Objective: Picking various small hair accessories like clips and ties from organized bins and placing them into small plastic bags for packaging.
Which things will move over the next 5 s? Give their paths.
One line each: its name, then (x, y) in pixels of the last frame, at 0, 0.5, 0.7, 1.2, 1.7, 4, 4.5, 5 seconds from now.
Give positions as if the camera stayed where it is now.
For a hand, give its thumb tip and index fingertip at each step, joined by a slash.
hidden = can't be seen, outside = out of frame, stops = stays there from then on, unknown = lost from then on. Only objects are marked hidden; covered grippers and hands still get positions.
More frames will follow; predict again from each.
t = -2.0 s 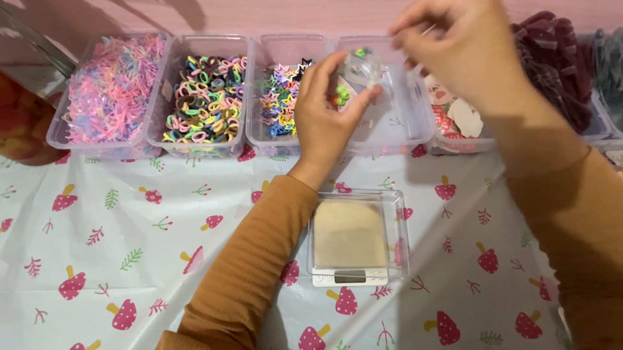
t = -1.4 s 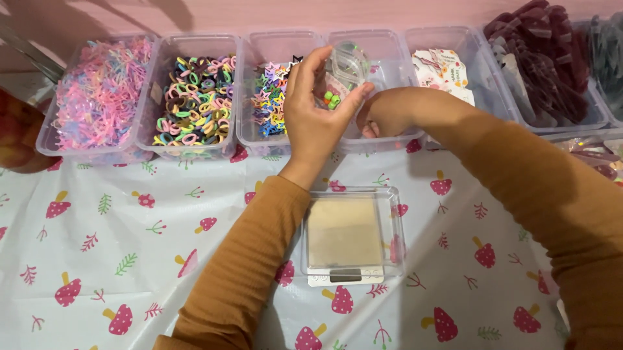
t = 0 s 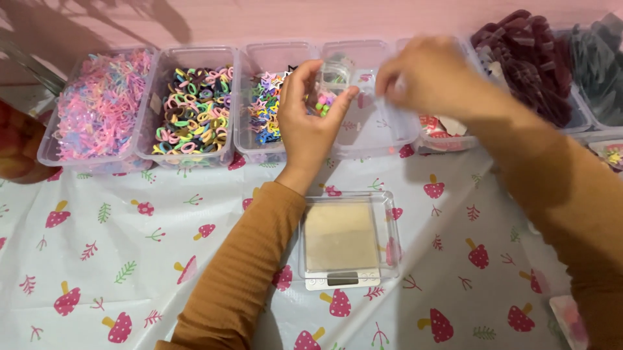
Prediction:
small clear pouch of colorful bead clips: (331, 86) (335, 86) (335, 88) (332, 93) (342, 87) outside outside hidden
small orange bead clip: (392, 150) (370, 128) (361, 120) (339, 98) (348, 93) hidden hidden hidden
left hand: (354, 90)/(323, 66) (358, 94)/(321, 65) (362, 96)/(323, 64) stops
right hand: (394, 88)/(383, 98) (381, 130)/(379, 140) (369, 77)/(368, 76) (347, 78)/(344, 80) (355, 80)/(354, 72) outside outside (622, 114)/(609, 118)

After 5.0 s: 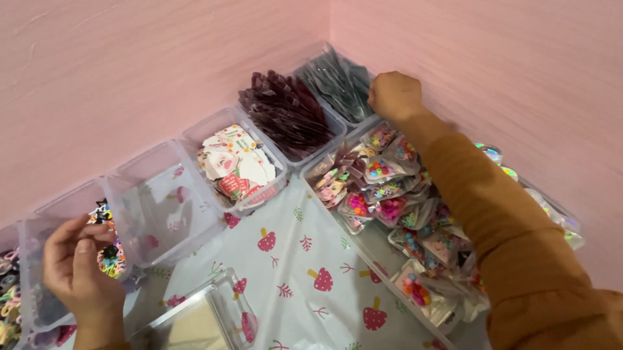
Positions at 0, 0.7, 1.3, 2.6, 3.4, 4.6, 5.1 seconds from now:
holographic zip pouch: hidden (366, 71) (184, 160) (177, 215) (158, 216) (137, 220) (137, 218)
printed paper card: hidden hidden hidden hidden (213, 161) (157, 198) (145, 218)
left hand: (85, 242)/(82, 220) (80, 240)/(80, 220) outside/(21, 223) (200, 232)/(143, 198) (185, 229)/(141, 199) (169, 227)/(129, 203) (172, 228)/(123, 201)
right hand: (379, 99)/(374, 104) (386, 72)/(388, 74) (224, 148)/(210, 140) (200, 205)/(192, 193) (224, 145)/(216, 148) (158, 185)/(156, 174) (159, 203)/(150, 202)

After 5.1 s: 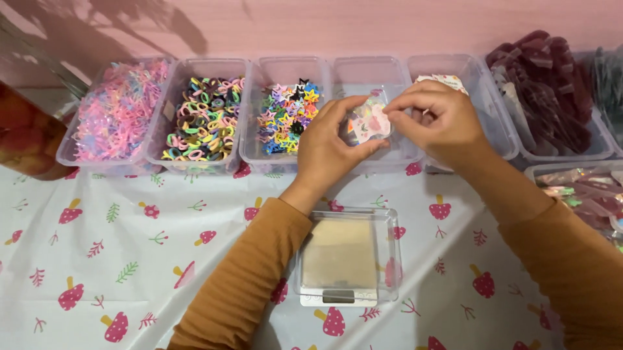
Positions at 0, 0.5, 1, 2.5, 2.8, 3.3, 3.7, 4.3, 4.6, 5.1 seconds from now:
holographic zip pouch: (366, 119) (369, 122) (342, 92) (216, 103) (215, 102) (218, 105) (232, 109) (243, 115) (256, 129) (262, 130)
printed paper card: (371, 123) (358, 133) (334, 104) (209, 121) (208, 120) (210, 122) (221, 125) (232, 129) (249, 142) (252, 149)
black star hair clip: hidden hidden hidden hidden hidden hidden (262, 77) (259, 104) (257, 117) (252, 137)
left hand: (386, 147)/(366, 97) (387, 146)/(369, 99) (365, 108)/(333, 65) (235, 110)/(202, 80) (236, 112)/(203, 81) (246, 118)/(202, 83) (253, 122)/(221, 86) (268, 131)/(232, 90) (284, 143)/(252, 102) (288, 145)/(255, 107)
right hand: (393, 117)/(388, 111) (389, 150)/(365, 127) (384, 128)/(379, 113) (288, 118)/(281, 119) (288, 114)/(274, 111) (285, 104)/(269, 90) (262, 80)/(259, 64) (270, 104)/(260, 96) (271, 129)/(269, 108) (270, 131)/(269, 109)

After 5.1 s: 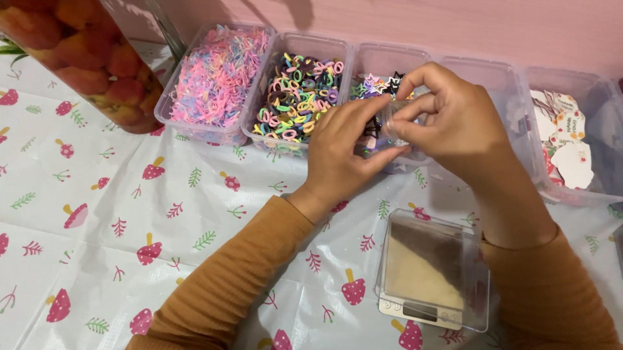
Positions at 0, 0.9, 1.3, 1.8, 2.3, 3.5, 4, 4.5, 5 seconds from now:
holographic zip pouch: (385, 124) (344, 91) (326, 86) (334, 89) (337, 102) (343, 98) (338, 94) (341, 95) (338, 102)
printed paper card: (368, 142) (333, 106) (316, 99) (323, 103) hidden hidden hidden hidden hidden
black star hair clip: (371, 129) (324, 116) (309, 112) (313, 114) hidden hidden hidden hidden hidden
pink star hair clip: hidden hidden hidden (391, 91) (343, 96) (327, 110) (322, 111) (323, 111) (328, 113)
yellow star hair clip: hidden hidden hidden hidden hidden hidden hidden (374, 85) (345, 98)
left hand: (406, 145)/(387, 99) (372, 108)/(333, 61) (355, 99)/(311, 57) (363, 104)/(322, 61) (363, 109)/(334, 66) (362, 108)/(331, 65) (364, 110)/(326, 66) (365, 109)/(328, 66) (366, 110)/(333, 68)
right hand: (393, 127)/(402, 103) (432, 86)/(419, 73) (372, 125)/(374, 123) (398, 96)/(397, 80) (356, 85)/(348, 81) (378, 73)/(369, 63) (368, 122)/(378, 112) (378, 89)/(374, 81) (356, 89)/(351, 89)

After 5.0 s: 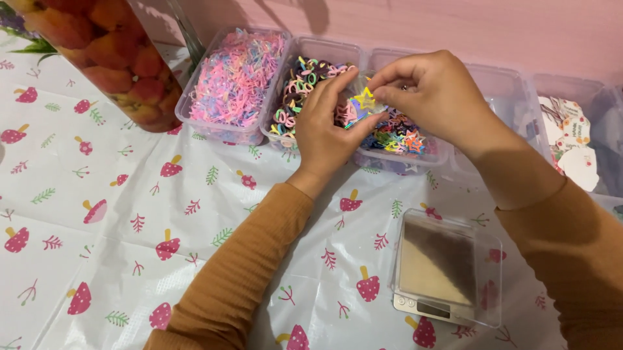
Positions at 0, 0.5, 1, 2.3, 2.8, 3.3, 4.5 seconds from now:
holographic zip pouch: (358, 103) (356, 105) (359, 95) (361, 99) (359, 101) (355, 103) (371, 100)
yellow star hair clip: (365, 99) (352, 111) (348, 108) (352, 110) (354, 111) (350, 114) (367, 110)
blue star hair clip: hidden hidden hidden (388, 81) (366, 92) (351, 102) (364, 103)
left hand: (384, 111)/(355, 71) (385, 114)/(359, 76) (381, 110)/(348, 69) (382, 112)/(350, 71) (385, 114)/(355, 73) (380, 113)/(353, 74) (399, 127)/(358, 75)
right hand: (376, 91)/(371, 91) (366, 100)/(373, 96) (399, 59)/(391, 59) (398, 85)/(388, 83) (375, 94)/(374, 94) (361, 96)/(368, 89) (392, 105)/(393, 94)

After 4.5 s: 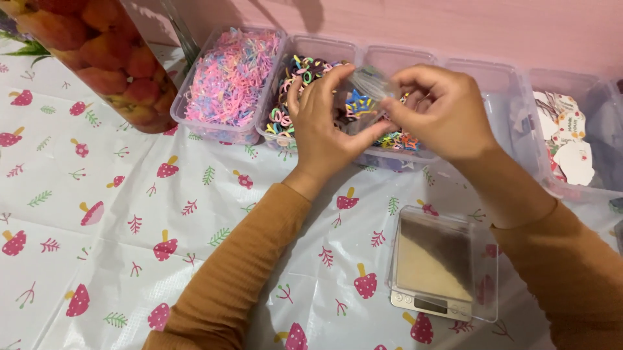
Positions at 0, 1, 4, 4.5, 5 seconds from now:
holographic zip pouch: (365, 97) (419, 140) hidden hidden hidden
left hand: (393, 124)/(351, 73) (424, 134)/(423, 122) unknown
right hand: (386, 102)/(387, 92) (425, 132)/(430, 125) outside outside outside

